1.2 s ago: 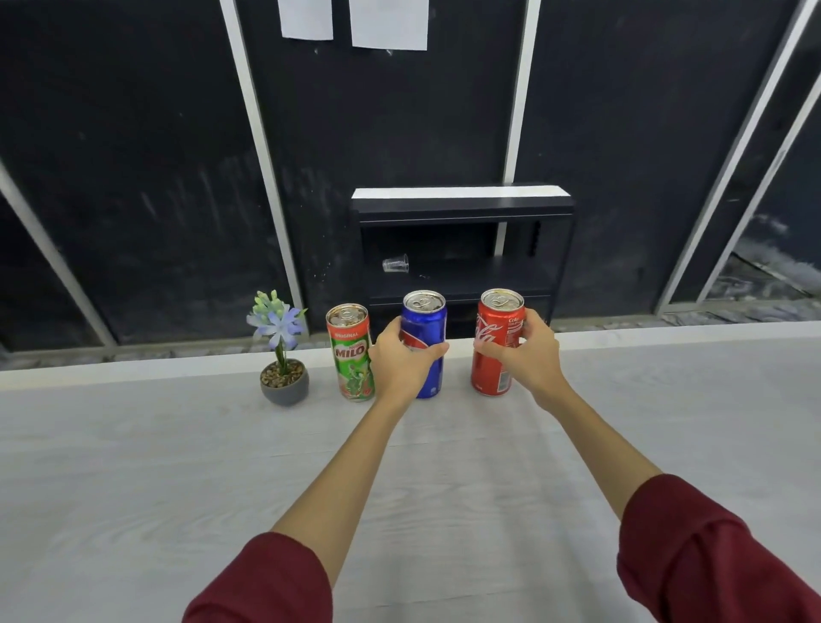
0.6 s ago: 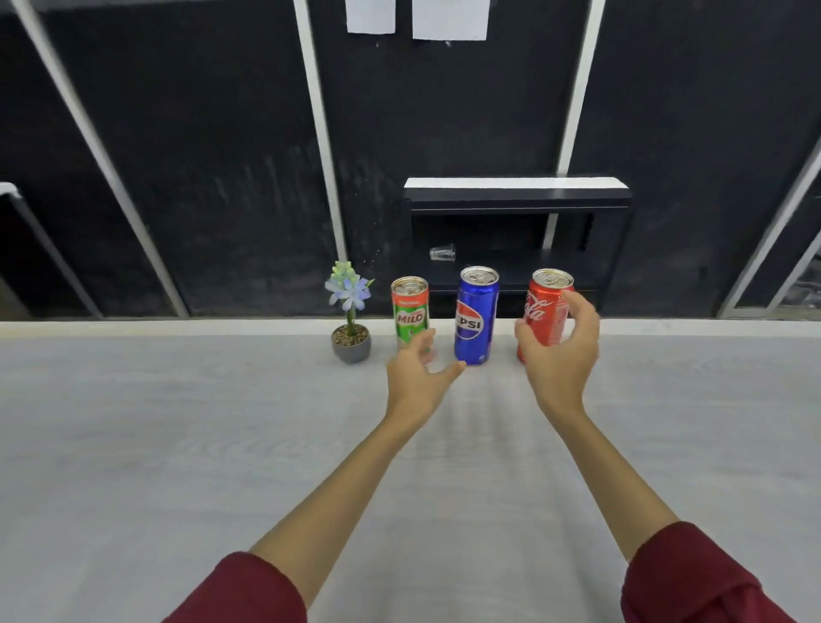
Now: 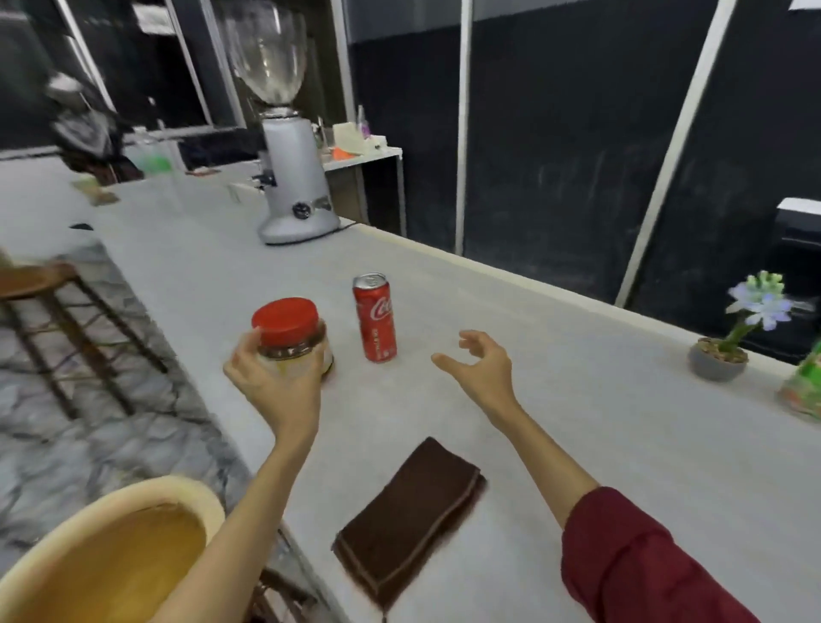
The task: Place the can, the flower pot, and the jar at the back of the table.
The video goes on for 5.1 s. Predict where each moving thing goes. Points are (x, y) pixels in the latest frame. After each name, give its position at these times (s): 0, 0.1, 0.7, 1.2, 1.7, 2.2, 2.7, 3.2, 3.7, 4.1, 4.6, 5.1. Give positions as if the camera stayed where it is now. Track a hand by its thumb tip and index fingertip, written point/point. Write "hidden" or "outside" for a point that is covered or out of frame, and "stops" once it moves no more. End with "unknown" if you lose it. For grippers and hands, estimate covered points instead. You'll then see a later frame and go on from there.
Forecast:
jar with red lid: (293, 340) (293, 340) (296, 334) (481, 308) outside outside outside outside outside hidden hidden hidden
red Coca-Cola can: (375, 317) (375, 317) (374, 313) (607, 350) outside outside outside outside outside hidden hidden hidden
folded brown cloth: (410, 520) (410, 520) (410, 520) (410, 520) (410, 520) (410, 520) (410, 520) (410, 520) (410, 520) (410, 520) (407, 515) (358, 516)
left hand: (320, 346)/(262, 329) (299, 356)/(227, 337) (328, 350)/(275, 311) (505, 339)/(457, 273) outside outside outside outside (800, 528)/(777, 491) (359, 466)/(367, 439) (363, 465)/(373, 435) (348, 452)/(355, 438)
right hand: (433, 355)/(456, 334) (398, 351)/(428, 326) (363, 317)/(399, 291) (582, 344)/(635, 328) outside outside outside outside outside (483, 477)/(494, 477) (451, 472)/(457, 466) (366, 461)/(366, 446)

